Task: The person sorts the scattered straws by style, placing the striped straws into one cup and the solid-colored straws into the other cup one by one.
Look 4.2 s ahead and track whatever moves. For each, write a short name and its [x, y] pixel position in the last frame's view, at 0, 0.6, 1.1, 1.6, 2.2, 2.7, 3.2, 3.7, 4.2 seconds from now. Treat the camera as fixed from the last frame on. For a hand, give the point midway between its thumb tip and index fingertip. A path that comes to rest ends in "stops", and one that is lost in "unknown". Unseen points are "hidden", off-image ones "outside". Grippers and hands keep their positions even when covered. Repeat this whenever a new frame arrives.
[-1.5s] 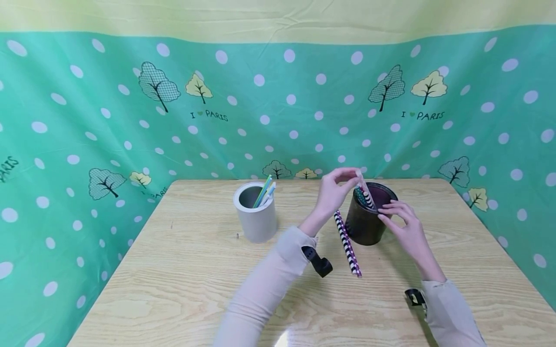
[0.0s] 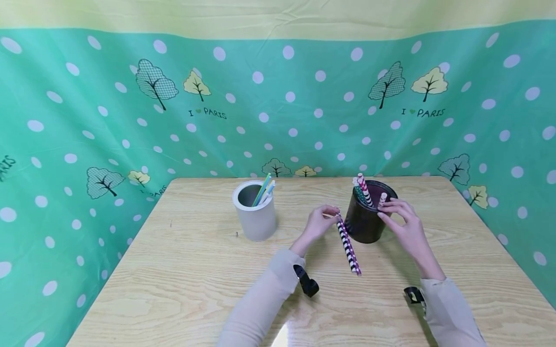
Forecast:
black and white striped straw: [346, 241] [346, 241] [346, 241] [345, 240] [341, 239] [336, 241] [332, 239] [332, 238] [328, 230]
left hand: [337, 216] [340, 227] [342, 231] [341, 234] [340, 236] [338, 238] [335, 236] [334, 234] [326, 221]

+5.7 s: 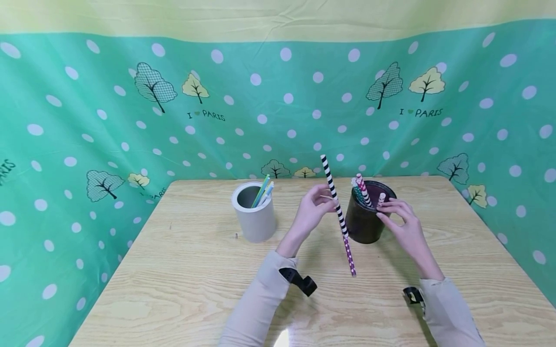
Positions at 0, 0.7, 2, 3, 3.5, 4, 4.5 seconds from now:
black and white striped straw: [335, 198] [339, 179] [352, 180] [364, 196] stops
left hand: [333, 196] [340, 182] [352, 182] [349, 196] [344, 208] [343, 220] [344, 230]

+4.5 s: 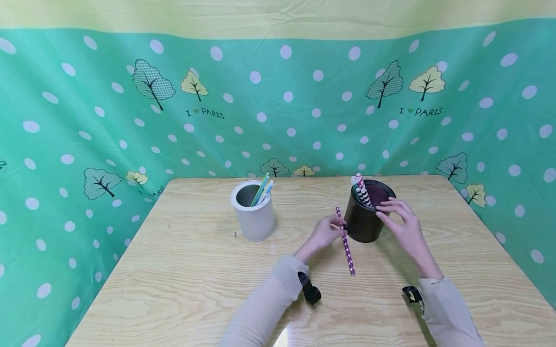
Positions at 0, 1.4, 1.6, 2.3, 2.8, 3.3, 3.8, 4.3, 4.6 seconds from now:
purple polka-dot straw: [345, 240] [345, 240] [345, 241] [342, 240] [337, 236] [336, 236] [332, 233] [330, 228] [333, 224]
left hand: [344, 229] [347, 242] [347, 243] [345, 243] [342, 240] [337, 238] [334, 233] [329, 228] [329, 224]

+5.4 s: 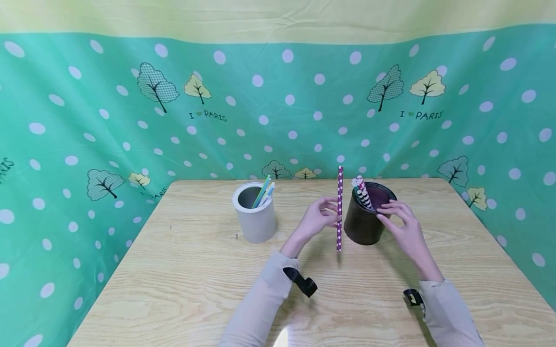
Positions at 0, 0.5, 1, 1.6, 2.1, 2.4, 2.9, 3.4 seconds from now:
purple polka-dot straw: [340, 208] [342, 190] [344, 170] [337, 161] [340, 162] [342, 163] [348, 170] [354, 179]
left hand: [338, 209] [340, 193] [343, 173] [338, 163] [342, 164] [343, 164] [349, 173] [355, 179]

